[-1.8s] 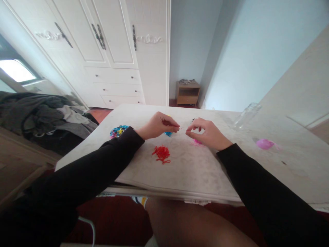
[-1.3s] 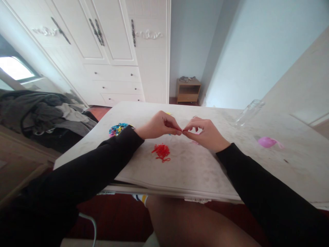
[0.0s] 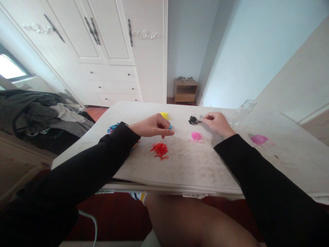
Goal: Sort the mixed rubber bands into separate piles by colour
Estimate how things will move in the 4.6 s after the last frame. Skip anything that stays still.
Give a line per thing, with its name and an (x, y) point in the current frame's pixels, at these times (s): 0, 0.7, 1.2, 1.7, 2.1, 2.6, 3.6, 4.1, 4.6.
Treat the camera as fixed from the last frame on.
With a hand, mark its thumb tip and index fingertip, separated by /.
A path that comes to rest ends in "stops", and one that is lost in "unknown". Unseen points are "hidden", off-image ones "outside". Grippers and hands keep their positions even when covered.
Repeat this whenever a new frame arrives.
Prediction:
left hand: (175, 135)/(163, 140) (175, 136)/(163, 141) (176, 129)/(162, 136) (175, 128)/(163, 136) (166, 102)/(157, 115) (127, 119)/(126, 118) (127, 119)/(125, 119) (122, 128)/(121, 123) (129, 124)/(128, 124)

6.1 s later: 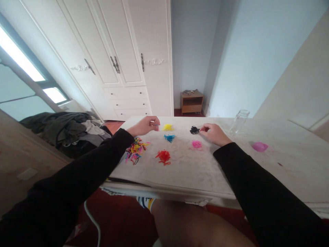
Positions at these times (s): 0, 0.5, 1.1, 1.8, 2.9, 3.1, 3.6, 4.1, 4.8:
pink rubber band: (158, 128) (174, 127) (186, 132) (194, 139) hidden hidden hidden hidden hidden
black rubber band: hidden (173, 126) (176, 130) (176, 129) (175, 132) (176, 132) (176, 132) (177, 131) (195, 126)
left hand: (159, 129)/(157, 126) (176, 127)/(171, 123) (179, 133)/(174, 130) (178, 131)/(174, 129) (178, 132)/(174, 131) (178, 132)/(175, 131) (178, 132)/(174, 131) (178, 132)/(175, 130) (170, 136)/(171, 136)
right hand: (202, 132)/(200, 133) (193, 130)/(193, 132) (187, 131)/(189, 133) (195, 137)/(201, 139) (182, 145)/(174, 133) (182, 144)/(175, 132) (183, 145)/(174, 134) (183, 143)/(176, 132) (197, 128)/(193, 124)

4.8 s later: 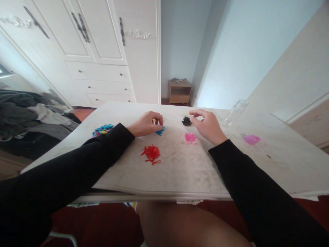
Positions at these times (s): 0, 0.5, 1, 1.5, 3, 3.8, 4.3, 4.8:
pile of mixed-colour rubber bands: (103, 130) (103, 130) (103, 130) (103, 130) (107, 146) (106, 142) (113, 136) (114, 137)
yellow rubber band: (161, 126) (162, 123) (173, 119) (156, 115) hidden hidden hidden hidden
left hand: (160, 128)/(161, 128) (161, 123)/(163, 125) (168, 129)/(173, 124) (154, 115)/(156, 117) (126, 163)/(138, 139) (128, 158)/(139, 135) (126, 135)/(128, 126) (125, 133)/(125, 132)
right hand: (191, 119)/(187, 114) (189, 120)/(185, 116) (179, 132)/(172, 118) (181, 130)/(175, 125) (193, 123)/(192, 124) (203, 116)/(211, 100) (209, 113)/(215, 99) (210, 114)/(216, 100)

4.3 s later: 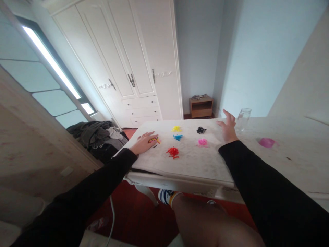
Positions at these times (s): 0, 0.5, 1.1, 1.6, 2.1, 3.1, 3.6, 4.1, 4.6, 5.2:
pink rubber band: hidden hidden hidden hidden hidden hidden hidden hidden (161, 133) (181, 125)
left hand: (157, 141)/(158, 135) (157, 139)/(157, 139) (164, 126)/(164, 126) (155, 130)/(152, 133) (157, 141)/(159, 140) (155, 137)/(157, 137) (156, 140)/(158, 137) (157, 141)/(158, 139) (161, 136)/(161, 135) (182, 127)/(180, 125)
right hand: (217, 121)/(222, 110) (218, 122)/(223, 110) (220, 122)/(223, 112) (219, 122)/(219, 116) (218, 123)/(217, 120) (218, 123)/(216, 123) (217, 123)/(215, 125) (217, 123)/(214, 127) (216, 123)/(214, 127) (211, 127)/(211, 129)

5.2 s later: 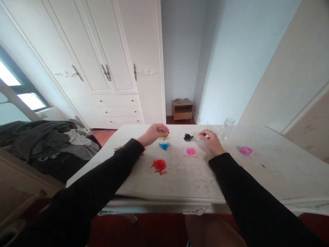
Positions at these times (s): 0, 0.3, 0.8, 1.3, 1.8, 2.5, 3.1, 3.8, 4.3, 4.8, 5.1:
pink rubber band: (168, 133) (167, 131) (165, 133) (165, 135) (167, 135) (167, 135) (168, 135) (188, 141) (191, 147) hidden hidden
black rubber band: hidden hidden hidden hidden hidden hidden hidden (165, 133) (167, 134) (169, 135) (172, 138)
red rubber band: hidden hidden hidden hidden hidden hidden hidden (165, 135) (166, 136) (168, 137) (171, 139)
right hand: (199, 135)/(199, 137) (174, 135)/(175, 134) (165, 137)/(166, 134) (164, 140)/(167, 140) (168, 137)/(168, 139) (170, 137)/(169, 139) (170, 137)/(169, 139) (190, 140)/(190, 142) (193, 147)/(193, 148) (185, 143)/(184, 140) (179, 148)/(174, 142)

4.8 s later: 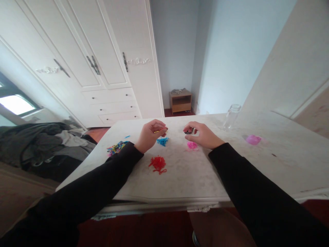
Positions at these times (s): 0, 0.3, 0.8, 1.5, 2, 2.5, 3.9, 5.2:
black rubber band: (167, 130) (170, 132) (171, 134) (190, 127) (191, 128) hidden hidden hidden
red rubber band: (166, 131) (169, 134) (170, 134) (167, 134) (164, 143) (161, 159) hidden hidden
left hand: (170, 130)/(164, 128) (172, 132)/(165, 130) (172, 134)/(166, 131) (169, 129)/(166, 132) (167, 142)/(164, 142) (163, 161)/(160, 160) (156, 139)/(155, 135) (169, 146)/(167, 140)
right hand: (186, 137)/(184, 134) (179, 143)/(173, 136) (178, 145)/(171, 137) (194, 127)/(189, 128) (195, 129)/(192, 129) (194, 130)/(193, 131) (194, 130)/(193, 131) (176, 146)/(170, 144)

